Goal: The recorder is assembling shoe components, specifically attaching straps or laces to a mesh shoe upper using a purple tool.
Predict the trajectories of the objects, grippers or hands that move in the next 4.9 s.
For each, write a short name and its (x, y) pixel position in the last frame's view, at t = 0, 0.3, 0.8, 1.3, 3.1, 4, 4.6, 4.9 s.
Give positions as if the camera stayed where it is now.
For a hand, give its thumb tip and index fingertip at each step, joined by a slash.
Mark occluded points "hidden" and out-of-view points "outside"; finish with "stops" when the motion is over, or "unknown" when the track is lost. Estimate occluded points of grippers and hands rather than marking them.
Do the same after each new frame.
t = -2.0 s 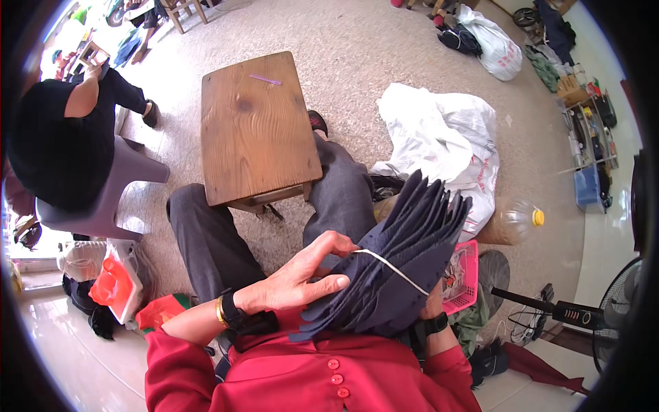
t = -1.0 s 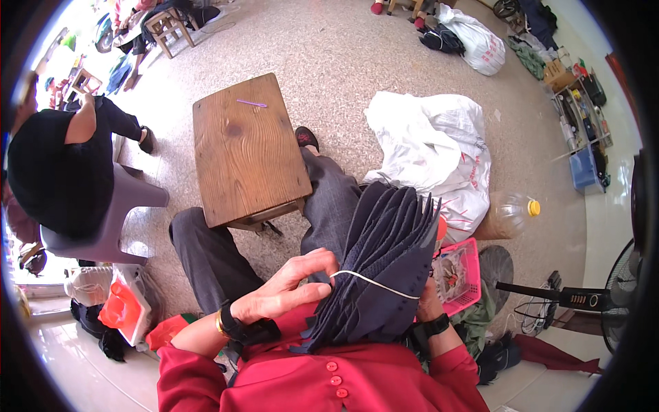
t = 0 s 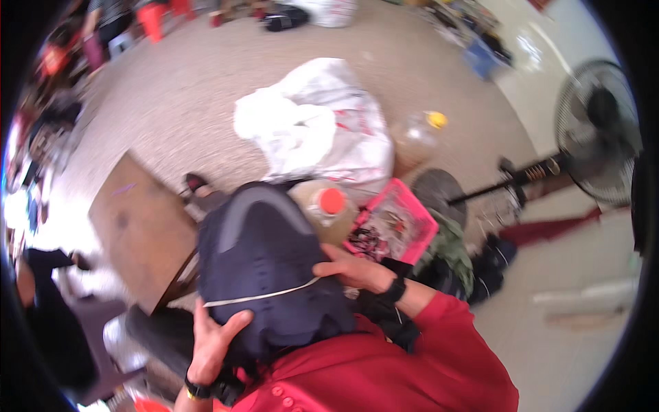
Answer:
banded bundle of navy shoe uppers: (268, 273) (271, 270) (321, 256) (430, 233) (435, 301) (436, 294) hidden hidden
left hand: (251, 312)/(217, 282) (241, 316)/(207, 280) (289, 287)/(246, 242) (367, 270)/(353, 250) (251, 274)/(235, 270) (229, 281)/(221, 279) (250, 257)/(240, 255) (261, 216)/(247, 211)
right hand: (310, 270)/(292, 250) (319, 282)/(297, 254) (371, 265)/(339, 245) (462, 248)/(444, 243) (442, 319)/(446, 328) (437, 311)/(447, 309) (400, 210)/(403, 201) (332, 163)/(331, 153)

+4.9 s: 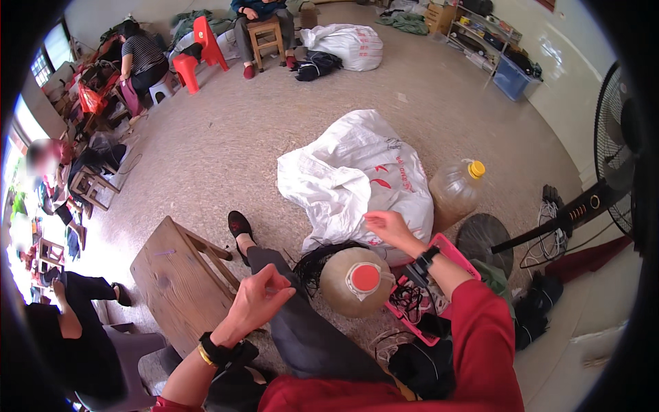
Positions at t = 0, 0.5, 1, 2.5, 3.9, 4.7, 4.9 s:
stack of navy shoe uppers: hidden hidden hidden (354, 207) (329, 170) (224, 304) (209, 324)
pale rubber band: hidden hidden hidden hidden (329, 165) (221, 304) (210, 328)
white woven sack: (358, 183) (357, 182) (356, 180) (346, 186) (322, 210) stops
left hand: (291, 291)/(277, 287) (302, 247)/(291, 244) (316, 238)/(304, 237) (316, 240)/(320, 226) (303, 227)/(265, 203) (219, 344)/(198, 309) (209, 359)/(182, 339)
right hand: (366, 226)/(365, 214) (338, 209)/(338, 199) (338, 203)/(339, 196) (379, 201)/(379, 178) (358, 160)/(357, 139) (236, 276)/(232, 256) (237, 299)/(229, 273)

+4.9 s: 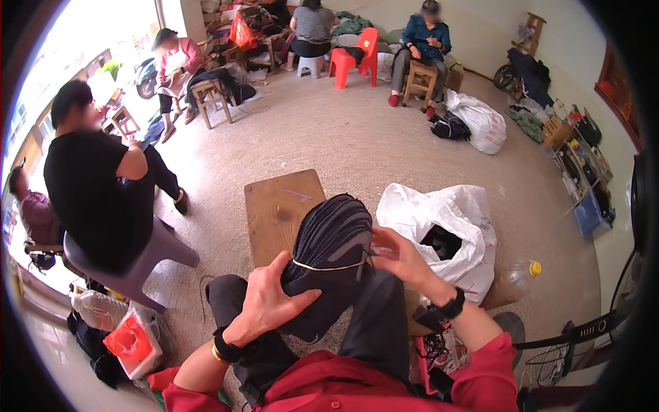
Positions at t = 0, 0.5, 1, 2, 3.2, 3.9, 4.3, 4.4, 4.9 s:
stack of navy shoe uppers: (327, 266) (295, 255) (247, 244) (304, 269) (316, 290) (344, 310) (352, 298) (357, 302) (367, 311)
pale rubber band: (329, 269) (294, 256) (246, 237) (312, 261) (314, 279) (320, 263) (344, 250) (351, 251) (372, 260)
wooden stool: (280, 218) (280, 218) (300, 237) (295, 240) stops
left hand: (316, 292)/(297, 264) (287, 280)/(264, 257) (243, 261)/(216, 236) (330, 309)/(310, 292) (310, 292)/(297, 277) (334, 303)/(305, 279) (343, 308)/(319, 277) (348, 310)/(327, 276) (353, 326)/(345, 293)
right hand: (369, 258)/(366, 238) (358, 260)/(359, 256) (332, 252)/(332, 249) (332, 264)/(314, 265) (336, 285)/(341, 270) (327, 261)/(334, 262) (360, 236)/(364, 240) (366, 237)/(370, 240) (375, 253)/(378, 254)

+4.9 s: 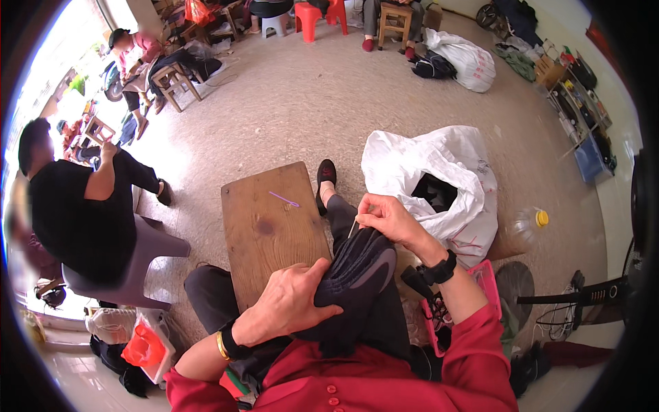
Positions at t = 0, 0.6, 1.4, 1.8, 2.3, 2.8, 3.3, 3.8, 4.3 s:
stack of navy shoe uppers: (352, 288) (325, 287) (266, 277) (258, 279) (247, 278) (230, 276) (268, 279) (281, 272) (285, 261)
pale rubber band: (353, 227) (380, 235) (450, 298) (452, 325) hidden hidden hidden hidden hidden
left hand: (337, 308)/(323, 272) (303, 307)/(286, 277) (232, 266)/(223, 255) (224, 266)/(217, 255) (209, 265)/(208, 256) (197, 265)/(196, 256) (237, 273)/(232, 260) (257, 270)/(249, 257) (262, 260)/(252, 246)
right hand: (356, 218)/(360, 219) (380, 220)/(383, 225) (458, 294)/(454, 295) (458, 321)/(458, 324) (444, 310)/(442, 313) (437, 310)/(436, 312) (439, 319)/(436, 322) (413, 303)/(412, 300) (338, 277)/(345, 269)

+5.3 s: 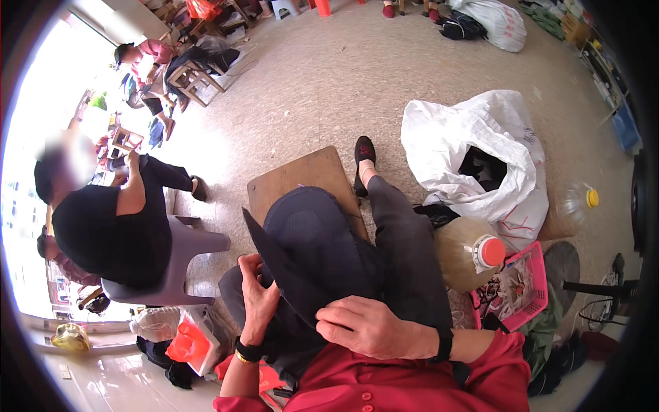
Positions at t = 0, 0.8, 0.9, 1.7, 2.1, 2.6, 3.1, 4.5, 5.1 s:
stack of navy shoe uppers: (324, 249) (309, 266) (309, 266) (300, 276) (308, 259) (324, 256) (314, 255) (300, 259) (300, 259)
single navy mesh shoe upper: (290, 280) (264, 290) (263, 290) (302, 279) (311, 259) (329, 257) (319, 255) (300, 259) (300, 259)
thin purple tool: (311, 188) (311, 188) (311, 188) (311, 188) (311, 188) (311, 188) (311, 188) (326, 228) (330, 312)
left hand: (284, 269)/(261, 257) (267, 315)/(258, 316) (264, 315)/(254, 320) (270, 277)/(261, 284) (287, 259)/(271, 259) (300, 266)/(274, 255) (306, 274)/(282, 257) (284, 266)/(260, 255) (324, 304)/(321, 306)
right hand: (327, 330)/(326, 325) (289, 354)/(288, 339) (288, 358)/(286, 340) (346, 277)/(348, 258) (357, 256)/(354, 240) (375, 258)/(372, 228) (344, 176)/(346, 171) (339, 227)/(345, 228) (344, 312)/(340, 307)

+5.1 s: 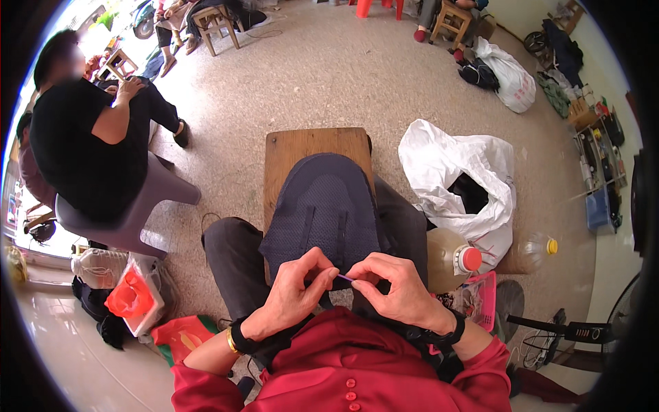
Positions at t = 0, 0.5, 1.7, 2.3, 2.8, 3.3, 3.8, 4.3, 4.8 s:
stack of navy shoe uppers: (324, 218) (326, 223) (332, 218) (323, 221) (326, 228) (311, 233) stops
single navy mesh shoe upper: (324, 218) (326, 223) (330, 218) (321, 220) (321, 224) (304, 231) stops
thin purple tool: (345, 277) (364, 261) (333, 253) (336, 255) (342, 257) stops
bundle of black laces: hidden hidden hidden (421, 222) (421, 222) (421, 222) (424, 220) (430, 220) (458, 220)
left hand: (334, 270)/(329, 273) (313, 259)/(301, 244) (313, 260)/(302, 242) (301, 261)/(291, 243) (288, 259)/(283, 237) (278, 262)/(270, 231) (281, 266)/(273, 237) (281, 269)/(272, 237) (282, 268)/(273, 243)
right hand: (356, 281)/(353, 275) (369, 262)/(366, 258) (345, 261)/(350, 258) (347, 261)/(352, 256) (484, 244)/(482, 244) (443, 246)/(443, 242) (437, 244)/(437, 241) (439, 236)/(438, 234) (452, 238)/(448, 235)

